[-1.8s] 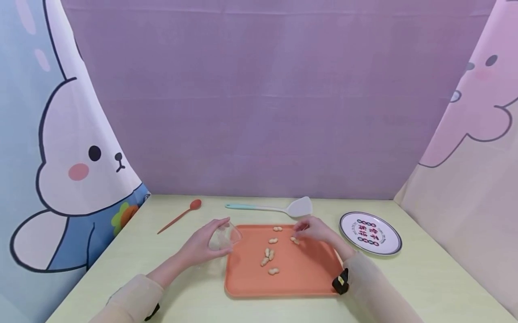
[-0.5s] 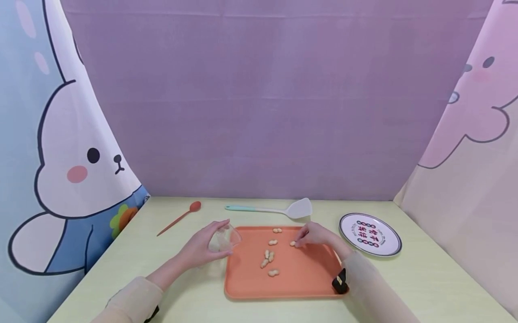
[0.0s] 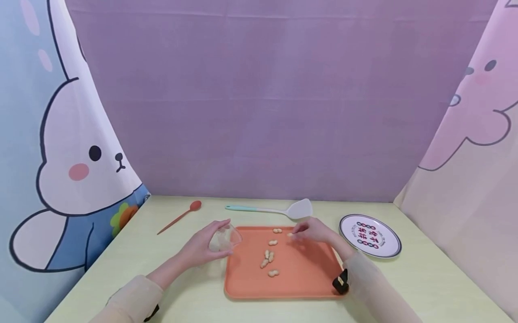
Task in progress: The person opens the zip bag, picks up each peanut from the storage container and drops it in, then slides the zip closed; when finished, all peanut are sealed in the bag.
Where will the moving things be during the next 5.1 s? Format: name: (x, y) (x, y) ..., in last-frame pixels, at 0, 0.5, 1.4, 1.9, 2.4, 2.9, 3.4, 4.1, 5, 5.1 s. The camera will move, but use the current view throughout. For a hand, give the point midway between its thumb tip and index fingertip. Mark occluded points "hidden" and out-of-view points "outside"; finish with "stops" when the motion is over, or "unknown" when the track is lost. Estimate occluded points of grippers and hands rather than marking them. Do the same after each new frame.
peanut in shell: (291, 235) (276, 227) (234, 232) hidden hidden hidden hidden hidden hidden hidden
right hand: (291, 236) (275, 230) (237, 234) (236, 235) (254, 226) (273, 225) (276, 229) (275, 238) stops

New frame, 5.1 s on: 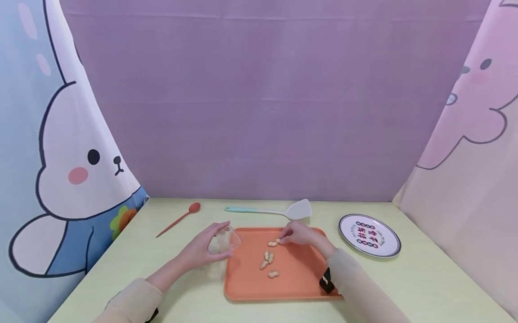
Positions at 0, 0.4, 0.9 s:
peanut in shell: (279, 240) (281, 238) (276, 227)
right hand: (278, 241) (280, 240) (274, 229)

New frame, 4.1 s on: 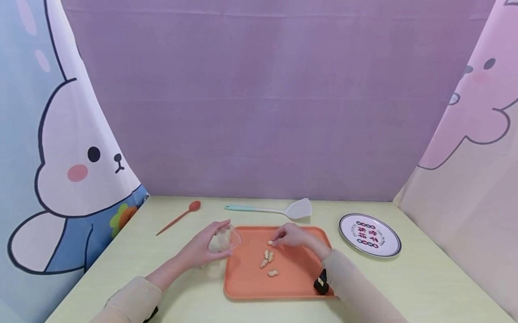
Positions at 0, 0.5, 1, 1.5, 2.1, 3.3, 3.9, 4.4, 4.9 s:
peanut in shell: (271, 242) (272, 243) (272, 243) (271, 239) (252, 228) hidden hidden hidden hidden
peanut in shell: (270, 257) (270, 257) (270, 257) (270, 257) (270, 257) (270, 257) (270, 257) (271, 260) (277, 269)
right hand: (270, 244) (271, 244) (272, 244) (271, 240) (251, 229) (242, 236) (263, 245) (270, 256) (274, 266)

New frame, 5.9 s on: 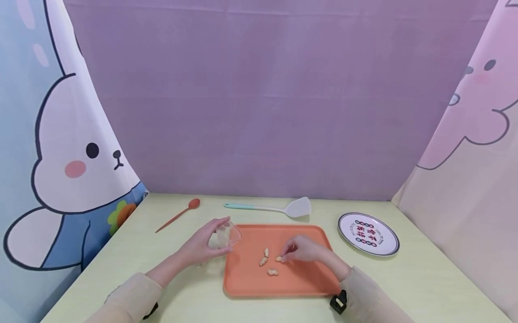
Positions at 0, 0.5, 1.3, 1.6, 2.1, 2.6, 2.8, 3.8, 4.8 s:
peanut in shell: (279, 258) (280, 260) (263, 232) (242, 226) (232, 231) hidden hidden hidden hidden
right hand: (281, 260) (282, 261) (261, 233) (245, 227) (233, 232) (243, 232) (255, 237) (273, 273) (272, 272)

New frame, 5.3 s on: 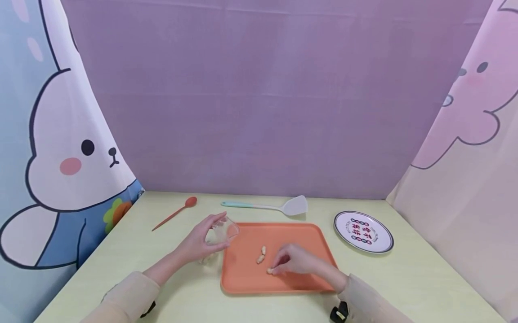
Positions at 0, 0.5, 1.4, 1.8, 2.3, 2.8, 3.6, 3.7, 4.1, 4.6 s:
peanut in shell: (271, 270) (274, 259) (244, 229) (227, 227) hidden hidden hidden hidden hidden hidden
peanut in shell: (263, 250) (263, 250) (263, 250) (263, 250) (263, 250) (263, 250) (267, 254) (269, 256) (272, 262) (273, 264)
right hand: (271, 272) (274, 262) (244, 231) (230, 229) (231, 228) (253, 234) (266, 252) (269, 254) (270, 263) (273, 267)

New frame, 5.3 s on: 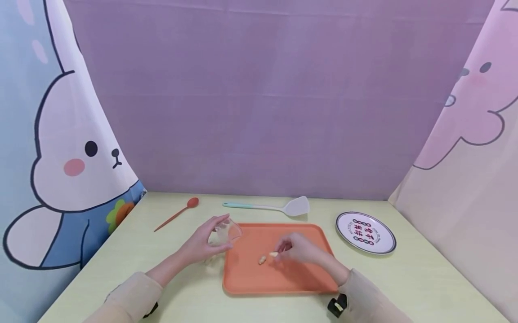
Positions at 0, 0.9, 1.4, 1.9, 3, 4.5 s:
peanut in shell: (274, 254) (241, 229) (232, 232) hidden hidden hidden
right hand: (274, 257) (239, 230) (233, 230) (239, 229) (259, 260) (270, 263)

